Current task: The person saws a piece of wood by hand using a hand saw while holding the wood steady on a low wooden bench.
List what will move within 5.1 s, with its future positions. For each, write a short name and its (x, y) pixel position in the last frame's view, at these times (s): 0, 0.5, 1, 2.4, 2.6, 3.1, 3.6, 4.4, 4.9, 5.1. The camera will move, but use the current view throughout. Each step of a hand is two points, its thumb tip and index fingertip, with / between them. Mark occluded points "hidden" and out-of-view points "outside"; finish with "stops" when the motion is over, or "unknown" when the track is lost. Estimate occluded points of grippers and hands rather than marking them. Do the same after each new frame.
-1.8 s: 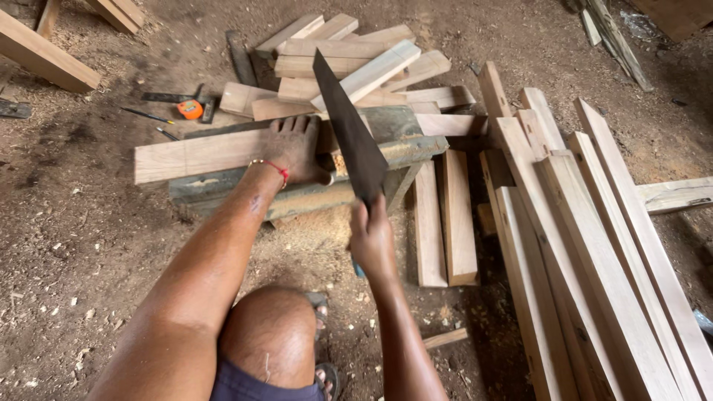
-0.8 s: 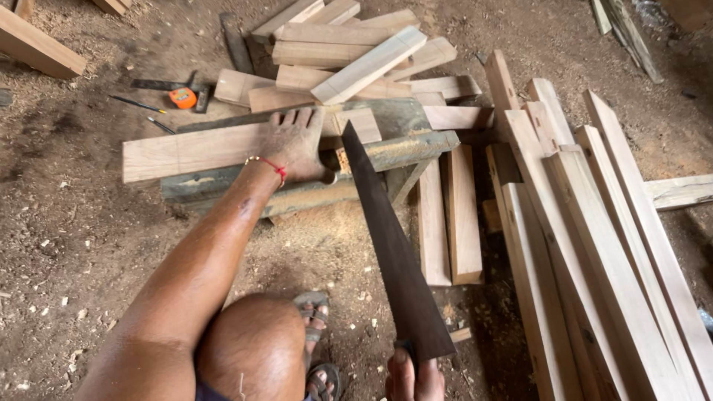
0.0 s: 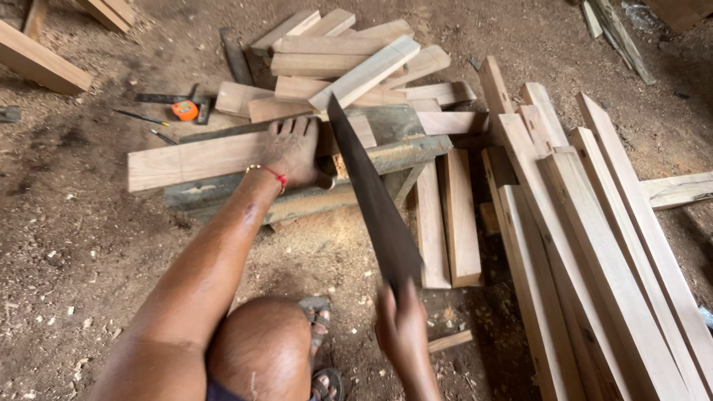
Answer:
hand saw: (377, 209) (394, 261) (382, 225) (397, 255) (366, 170) (396, 263) (364, 169) (395, 252) (372, 185) (398, 257)
right hand: (385, 288)/(387, 294) (407, 347)/(412, 340) (393, 307)/(389, 314) (435, 354)/(414, 347) (370, 237)/(375, 226) (411, 361)/(418, 346) (371, 241)/(377, 233) (413, 344)/(413, 341) (382, 265)/(393, 255) (404, 352)/(397, 348)

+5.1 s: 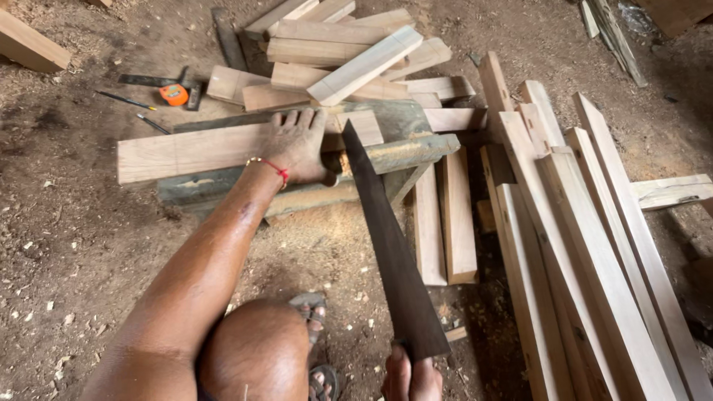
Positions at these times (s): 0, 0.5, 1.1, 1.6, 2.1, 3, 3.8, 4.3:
hand saw: (393, 253) (382, 217) (370, 186) (422, 284) (413, 278) (428, 281) (429, 280) (392, 248)
pale wooden plank with pencil marks: (251, 145) (247, 141) (249, 146) (255, 139) (250, 140) (258, 151) (258, 130) (255, 145)
left hand: (330, 187)/(314, 111) (329, 184)/(312, 110) (331, 186)/(312, 111) (333, 140)/(318, 94) (329, 141)/(319, 100) (346, 154)/(339, 117) (330, 120)/(324, 112) (334, 187)/(314, 103)
right hand: (399, 349)/(392, 345) (389, 304)/(382, 313) (377, 263)/(379, 255) (425, 375)/(426, 355) (413, 367)/(422, 346) (423, 366)/(432, 344) (430, 370)/(433, 348) (406, 332)/(393, 331)

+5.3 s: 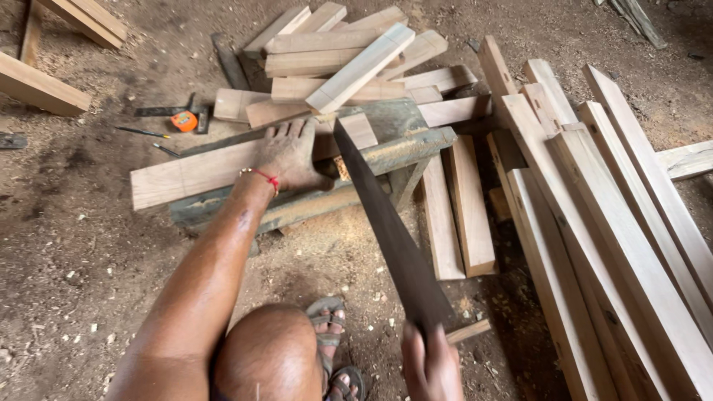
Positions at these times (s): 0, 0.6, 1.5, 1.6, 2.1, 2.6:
hand saw: (392, 239) (398, 252) (359, 159) (366, 175) (370, 190) (418, 281)
left hand: (335, 192)/(310, 119) (334, 188)/(310, 117) (332, 189)/(309, 120) (332, 188)/(310, 119) (331, 188)/(308, 118) (341, 169)/(315, 114)
right hand: (414, 323)/(408, 320) (419, 343)/(411, 339) (373, 225)/(374, 224) (381, 248)/(382, 240) (389, 268)/(385, 268) (435, 375)/(439, 350)

